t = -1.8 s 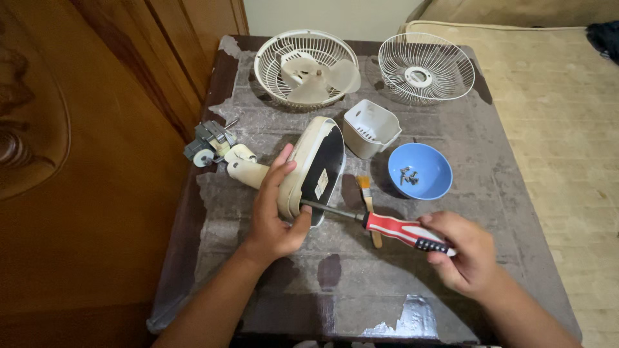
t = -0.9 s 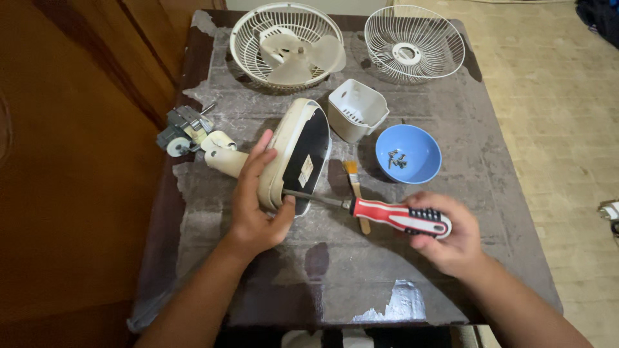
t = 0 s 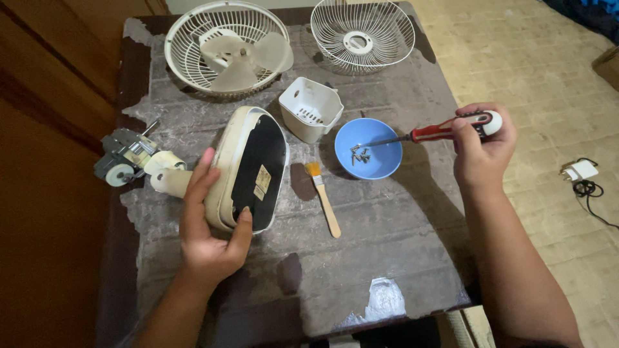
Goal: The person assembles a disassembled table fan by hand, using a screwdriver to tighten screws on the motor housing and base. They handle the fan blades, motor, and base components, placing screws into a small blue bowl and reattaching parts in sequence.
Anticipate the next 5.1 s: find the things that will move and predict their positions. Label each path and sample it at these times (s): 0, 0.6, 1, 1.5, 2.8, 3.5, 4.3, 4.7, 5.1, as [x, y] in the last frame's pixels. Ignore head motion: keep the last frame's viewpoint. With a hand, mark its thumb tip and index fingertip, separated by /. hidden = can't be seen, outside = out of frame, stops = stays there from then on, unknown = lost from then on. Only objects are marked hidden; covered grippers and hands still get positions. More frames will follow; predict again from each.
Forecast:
flag-patterned screwdriver: [426, 133] [424, 135] [430, 138] [411, 178] [390, 196] [381, 182] [389, 192] [387, 198] [383, 212]
left hand: [245, 210]/[217, 169] [249, 240]/[221, 224] [288, 275]/[285, 273] [313, 240]/[313, 217] [309, 232]/[314, 229] [311, 233]/[310, 235] [311, 235]/[310, 237] [312, 237]/[313, 239] [308, 229]/[309, 227]
right hand: [460, 120]/[466, 115] [450, 123]/[456, 115] [467, 126]/[473, 119] [465, 158]/[454, 155] [438, 177]/[427, 164] [432, 173]/[423, 163] [441, 173]/[430, 165] [428, 190]/[424, 174] [413, 223]/[397, 207]

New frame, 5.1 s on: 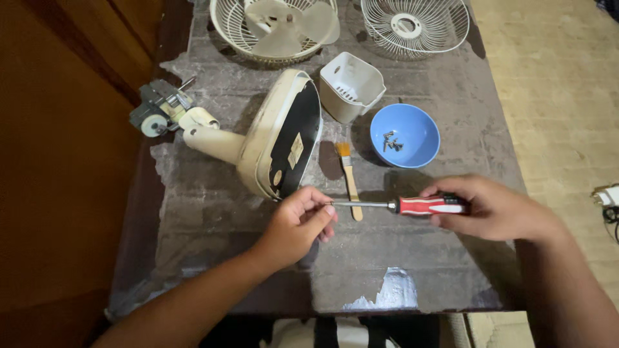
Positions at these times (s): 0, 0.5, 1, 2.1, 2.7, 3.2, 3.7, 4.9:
flag-patterned screwdriver: [409, 206] [374, 217] [366, 220] [360, 217] stops
small metal screw: [329, 203] [298, 196] [293, 194] stops
left hand: [331, 210]/[331, 208] [323, 206]/[338, 203] [315, 206]/[333, 207] [316, 205]/[330, 208] [328, 213]/[336, 211] [334, 214]/[344, 219] [345, 225]/[355, 220] [356, 223]/[366, 221]
right hand: [439, 222]/[424, 203] [395, 233]/[385, 227] [386, 230]/[374, 231] [388, 244]/[385, 215] [392, 228]/[384, 211] [400, 226]/[392, 206] [406, 223]/[395, 213] [397, 230]/[386, 213]

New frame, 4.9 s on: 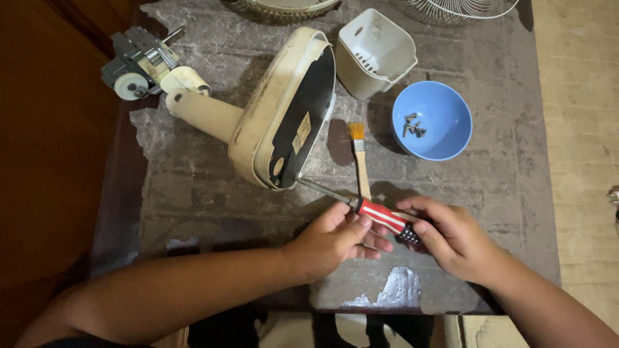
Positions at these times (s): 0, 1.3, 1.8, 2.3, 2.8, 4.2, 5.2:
left hand: [366, 218]/[377, 215] [363, 281]/[375, 267] [282, 160]/[273, 104] stops
right hand: [411, 228]/[399, 207] [399, 239]/[403, 212] [398, 245]/[403, 217] [389, 249]/[396, 216] [382, 247]/[386, 213] [387, 241]/[389, 215] [380, 244]/[388, 221]

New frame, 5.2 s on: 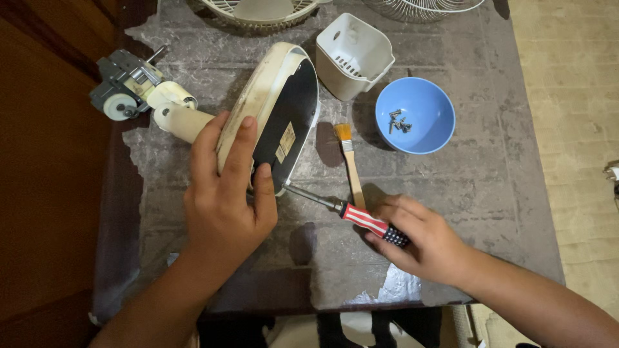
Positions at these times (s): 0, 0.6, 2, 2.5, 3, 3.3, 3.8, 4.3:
right hand: [372, 241]/[377, 217] [373, 243]/[372, 219] [372, 240]/[366, 215] [380, 245]/[370, 221] [371, 248]/[363, 219] [373, 233]/[359, 215] [373, 238]/[374, 216] [371, 246]/[373, 220]

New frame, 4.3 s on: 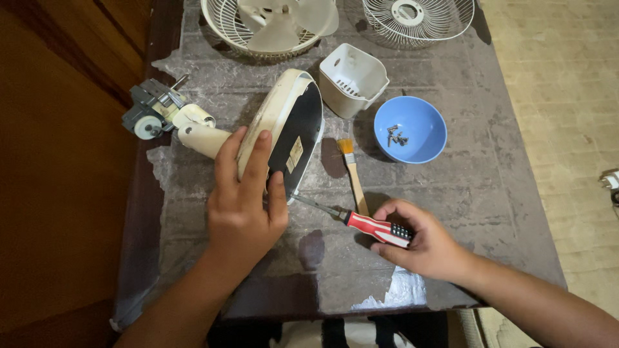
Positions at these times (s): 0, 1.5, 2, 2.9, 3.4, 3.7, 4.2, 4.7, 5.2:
flag-patterned screwdriver: [358, 221] [358, 224] [373, 214] [401, 183] [399, 191] [398, 193] [400, 193] [407, 192] [415, 190]
cream fan base with neck and motor: [252, 138] [254, 139] [259, 143] [260, 137] [241, 163] [231, 172] [246, 200] [239, 194] [254, 229]
left hand: [276, 173]/[263, 131] [278, 174]/[264, 133] [245, 156]/[215, 116] [216, 130]/[237, 133] [197, 128]/[223, 143] [208, 132]/[221, 148] [231, 149]/[238, 143] [232, 150]/[251, 151] [264, 185]/[274, 173]
right hand: [375, 251]/[375, 226] [378, 238]/[370, 232] [400, 226]/[388, 212] [421, 198]/[420, 176] [418, 209]/[417, 187] [417, 210]/[415, 189] [418, 210]/[415, 188] [429, 208]/[424, 185] [437, 207]/[430, 181]

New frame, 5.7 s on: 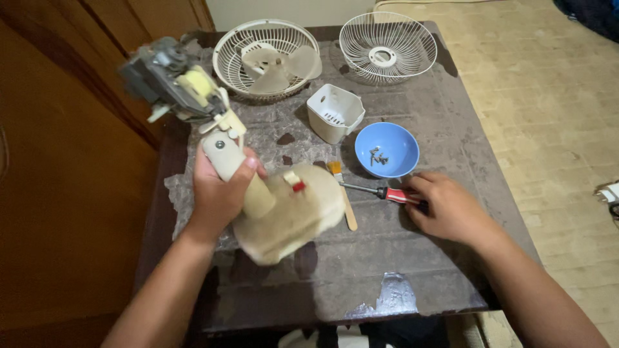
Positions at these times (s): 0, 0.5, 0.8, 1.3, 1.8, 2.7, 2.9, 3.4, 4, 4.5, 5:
flag-patterned screwdriver: [394, 194] [393, 196] [401, 190] [448, 133] [436, 124] [429, 127] [433, 128] [438, 133] [439, 95] [451, 26] [425, 30]
cream fan base with neck and motor: [253, 196] [244, 148] [235, 135] [230, 115] [234, 122] [242, 126] [243, 127] [241, 124] [216, 140] stops
small metal screw: hidden hidden hidden hidden hidden hidden hidden [367, 161] [349, 162] [314, 125] [297, 118]
left hand: [251, 159]/[237, 139] [251, 130]/[232, 119] [254, 130]/[242, 124] [249, 128]/[248, 120] [253, 131]/[254, 128] [262, 126]/[262, 122] [263, 127]/[263, 125] [268, 138]/[248, 117] [326, 196]/[310, 143] [295, 129]/[298, 99] [300, 124]/[299, 117]
right hand: [410, 207]/[406, 188] [415, 214]/[411, 196] [426, 206]/[416, 186] [481, 123]/[469, 110] [470, 103]/[462, 102] [452, 115]/[458, 111] [459, 115]/[463, 111] [482, 115]/[472, 112] [508, 58]/[471, 53] outside outside

